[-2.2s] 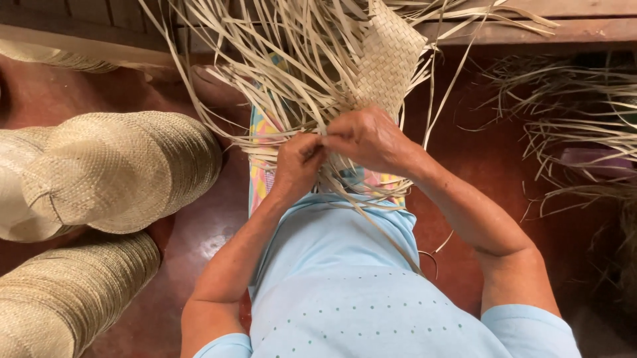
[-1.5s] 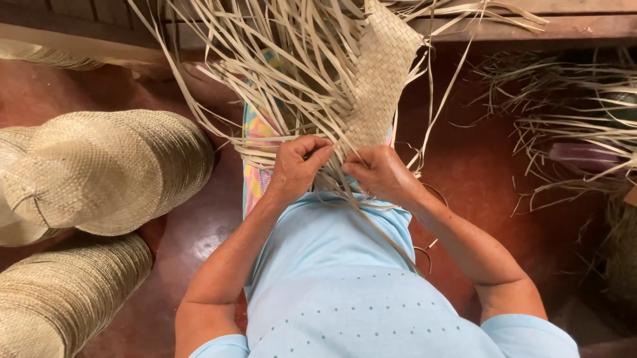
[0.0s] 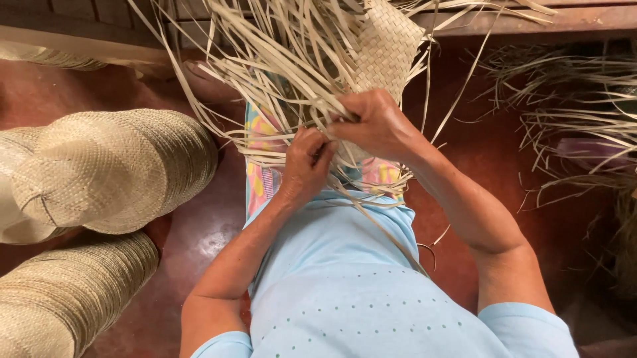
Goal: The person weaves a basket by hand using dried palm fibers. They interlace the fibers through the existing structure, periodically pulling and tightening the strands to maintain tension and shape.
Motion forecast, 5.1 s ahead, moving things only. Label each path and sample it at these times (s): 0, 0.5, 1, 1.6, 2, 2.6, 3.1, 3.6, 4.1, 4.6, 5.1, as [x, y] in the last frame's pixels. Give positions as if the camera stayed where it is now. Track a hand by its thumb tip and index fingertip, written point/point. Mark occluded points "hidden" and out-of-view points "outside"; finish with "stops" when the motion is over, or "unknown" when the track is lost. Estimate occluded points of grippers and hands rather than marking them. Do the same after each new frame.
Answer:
left hand: [335, 142]/[327, 151] [340, 137]/[338, 144] [338, 139]/[338, 142] [341, 142]/[334, 152] [344, 140]/[334, 153] [342, 134]/[339, 142] [345, 135]/[341, 145] [337, 136]/[332, 148] [344, 134]/[337, 141] [349, 129]/[326, 145] [345, 124]/[343, 119]
right hand: [332, 131]/[338, 132] [372, 163]/[383, 175] [358, 168]/[356, 170] [346, 127]/[352, 131] [329, 127]/[337, 130] [367, 149]/[369, 139] [361, 135]/[353, 136] [347, 132]/[367, 131] [334, 119]/[347, 116] [398, 136]/[453, 76] [367, 180]/[375, 179]

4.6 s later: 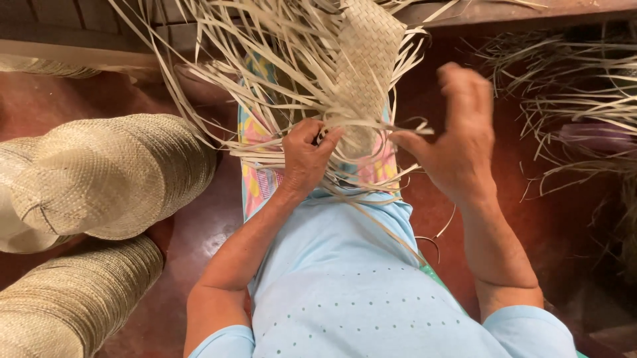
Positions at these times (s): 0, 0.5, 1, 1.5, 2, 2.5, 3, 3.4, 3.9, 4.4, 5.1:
left hand: [340, 128]/[317, 145] [335, 122]/[333, 118] [254, 105]/[254, 117] [336, 131]/[317, 147] [343, 135]/[315, 146] [334, 123]/[309, 117] [329, 154]/[323, 136] [305, 168]/[308, 127] [48, 123]/outside [326, 125]/[316, 118] [316, 140]/[307, 142]
right hand: [387, 134]/[440, 71] [361, 178]/[369, 176] [369, 182]/[371, 185] [410, 144]/[411, 140] [349, 145]/[357, 146] [341, 133]/[335, 125] [344, 131]/[339, 128] [339, 136]/[334, 133] [382, 139]/[381, 124] [341, 144]/[343, 134] [336, 152]/[351, 116]

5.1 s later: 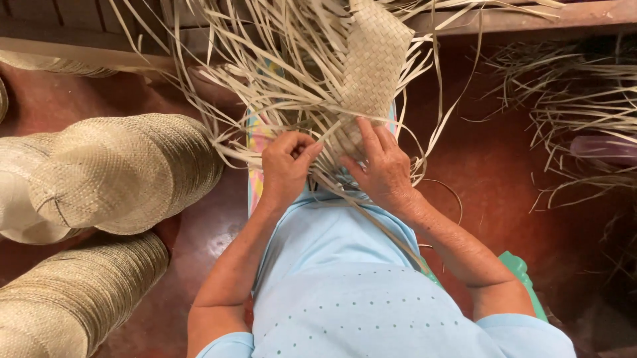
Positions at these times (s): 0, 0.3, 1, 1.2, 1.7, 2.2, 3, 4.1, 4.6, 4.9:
left hand: [323, 144]/[315, 146] [321, 147]/[320, 154] [322, 145]/[324, 146] [321, 140]/[326, 136] [323, 145]/[324, 149] [330, 138]/[330, 136] [336, 146]/[330, 148] [338, 137]/[336, 144] [338, 142]/[337, 143] [342, 144]/[331, 151]
right hand: [343, 156]/[359, 121] [345, 159]/[359, 115] [319, 139]/[319, 140] [319, 136]/[316, 138] [322, 152]/[320, 152] [344, 159]/[342, 146] [336, 146]/[321, 146] [345, 176]/[348, 168] [345, 162]/[356, 166] [342, 147]/[355, 165]

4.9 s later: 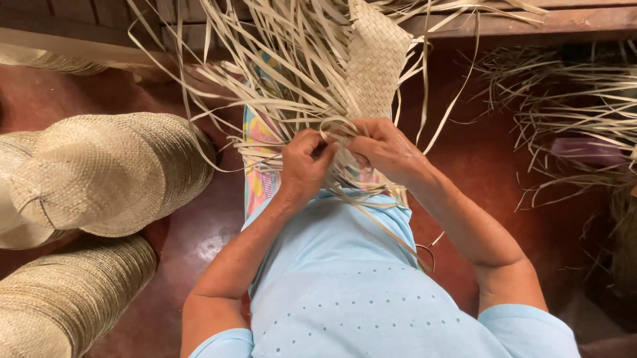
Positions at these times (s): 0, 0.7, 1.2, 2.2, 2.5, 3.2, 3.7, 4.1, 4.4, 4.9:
partly woven palm-fiber basket with loose strands: [359, 87] [358, 77] [361, 85] [355, 80] [358, 82] [357, 73] [355, 76] [353, 82] stops
left hand: [338, 142]/[328, 149] [337, 136]/[327, 144] [340, 131]/[340, 139] [332, 131]/[327, 145] [334, 134]/[323, 146] [331, 128]/[333, 123] [332, 127]/[334, 133] [339, 134]/[330, 144] [344, 128]/[335, 137] [324, 112]/[325, 110]
right hand: [340, 144]/[353, 162] [329, 127]/[336, 126] [345, 166]/[358, 162] [338, 138]/[343, 144] [347, 143]/[365, 135] [342, 126]/[348, 116] [334, 127]/[346, 122] [415, 125]/[423, 120] [435, 140]/[546, 85] [361, 178]/[369, 181]

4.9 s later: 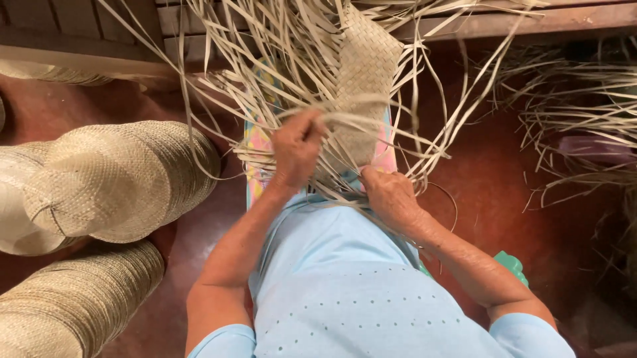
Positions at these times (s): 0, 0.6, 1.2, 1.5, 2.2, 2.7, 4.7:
left hand: [321, 118]/[322, 116] [310, 139]/[314, 149] [339, 139]/[310, 152] [344, 137]/[310, 145] [341, 134]/[318, 143] [332, 132]/[310, 143] unknown
right hand: [361, 181]/[369, 184] [357, 181]/[367, 187] [421, 144]/[442, 119] [346, 141]/[339, 129] [343, 147]/[331, 129] [337, 138]/[335, 124] [342, 134]/[326, 125]

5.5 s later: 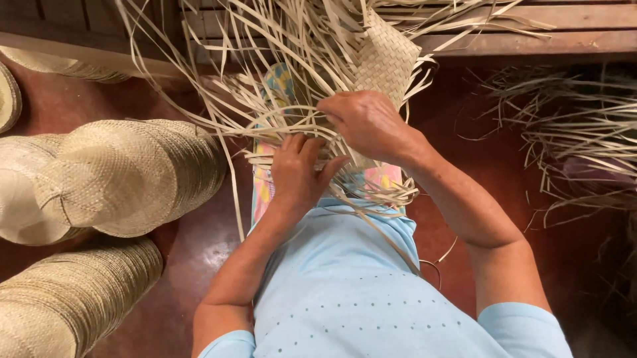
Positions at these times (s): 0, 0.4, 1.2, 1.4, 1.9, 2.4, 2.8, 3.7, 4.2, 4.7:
left hand: [344, 158]/[323, 146] [331, 151]/[330, 155] [325, 150]/[328, 152] [327, 149]/[330, 151] [328, 150]/[329, 150] [328, 158]/[335, 151] [330, 155]/[328, 158] [338, 147]/[340, 150] [341, 150]/[339, 150] [336, 147]/[331, 156]
right hand: [330, 118]/[324, 117] [314, 131]/[320, 125] [328, 137]/[332, 138] [330, 140]/[328, 135] [325, 141]/[325, 141] [324, 139]/[327, 140] [319, 138]/[321, 141] [353, 172]/[350, 171] [358, 154]/[342, 152] [339, 134]/[349, 139]

